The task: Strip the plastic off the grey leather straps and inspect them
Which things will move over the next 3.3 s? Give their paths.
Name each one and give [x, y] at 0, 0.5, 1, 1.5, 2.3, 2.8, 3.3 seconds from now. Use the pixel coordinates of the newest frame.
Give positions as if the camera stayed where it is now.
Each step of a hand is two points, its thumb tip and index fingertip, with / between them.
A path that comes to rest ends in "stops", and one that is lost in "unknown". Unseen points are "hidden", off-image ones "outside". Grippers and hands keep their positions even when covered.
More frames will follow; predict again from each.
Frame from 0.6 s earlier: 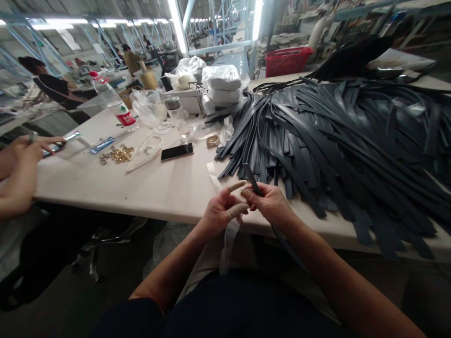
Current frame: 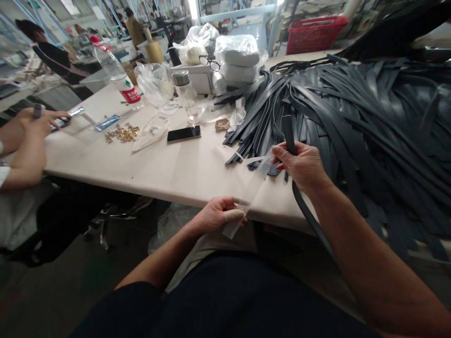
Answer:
dark grey leather strap: [297, 192] [293, 190] [285, 227] [275, 220] [280, 246] [285, 258] [269, 240]
clear plastic sleeve: [258, 176] [256, 161] [244, 159] [244, 164] [225, 177] [223, 192] [239, 206]
left hand: [247, 213]/[247, 210] [263, 228]/[262, 230] [251, 186]/[256, 194] [268, 201]/[274, 206] [250, 219]/[257, 216] [268, 233]/[268, 232] [278, 249]/[280, 243]
right hand: [269, 148]/[275, 151] [270, 137]/[270, 142] [282, 226]/[281, 249] [267, 218]/[269, 240] [289, 260]/[289, 278] [290, 268]/[295, 285] [285, 259]/[284, 270]

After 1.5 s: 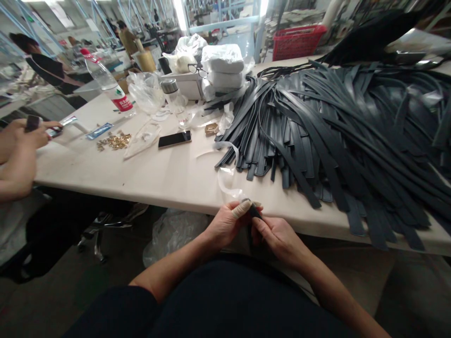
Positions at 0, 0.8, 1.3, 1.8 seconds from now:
dark grey leather strap: [258, 219] [264, 244] [270, 255] [254, 239]
clear plastic sleeve: [227, 166] [210, 180] [209, 194] [225, 207]
left hand: [250, 200]/[257, 206] [233, 219]/[244, 216] [252, 232]/[255, 231] [261, 247]/[265, 241]
right hand: [251, 217]/[255, 239] [272, 257]/[275, 275] [275, 265]/[282, 283] [269, 257]/[270, 268]

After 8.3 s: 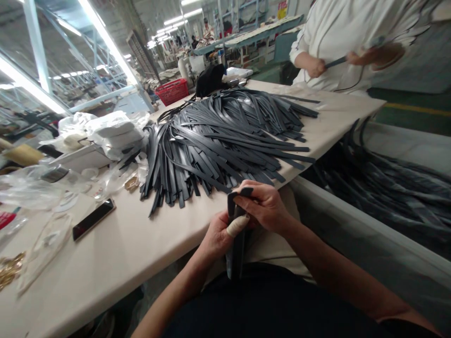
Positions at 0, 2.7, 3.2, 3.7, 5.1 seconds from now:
clear plastic sleeve: hidden hidden [109, 180] [113, 213] [145, 197]
left hand: [244, 216]/[249, 222] [128, 180]/[123, 179] [108, 188]/[110, 186] [50, 251]/[104, 207] [176, 232]/[184, 238]

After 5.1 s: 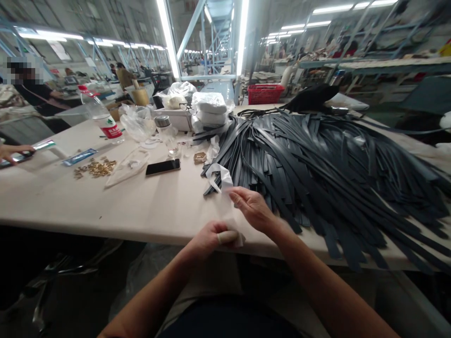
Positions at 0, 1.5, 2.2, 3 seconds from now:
clear plastic sleeve: [225, 182] [248, 187] [249, 191] [247, 192]
dark grey leather strap: hidden [303, 284] [302, 270] [287, 269]
left hand: [239, 234]/[239, 243] [271, 219]/[270, 221] [260, 220]/[260, 223] [269, 238]/[268, 240]
right hand: [231, 193]/[225, 193] [313, 311]/[300, 286] [308, 283]/[297, 276] [287, 273]/[278, 273]

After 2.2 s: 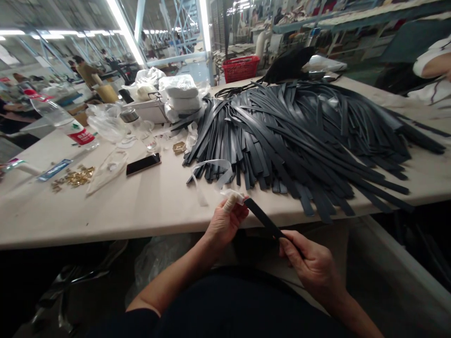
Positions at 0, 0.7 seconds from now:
dark grey leather strap: [276, 232] [264, 234]
left hand: [235, 195]/[238, 198] [243, 210]/[246, 212]
right hand: [282, 241]/[274, 238] [265, 237]/[259, 239]

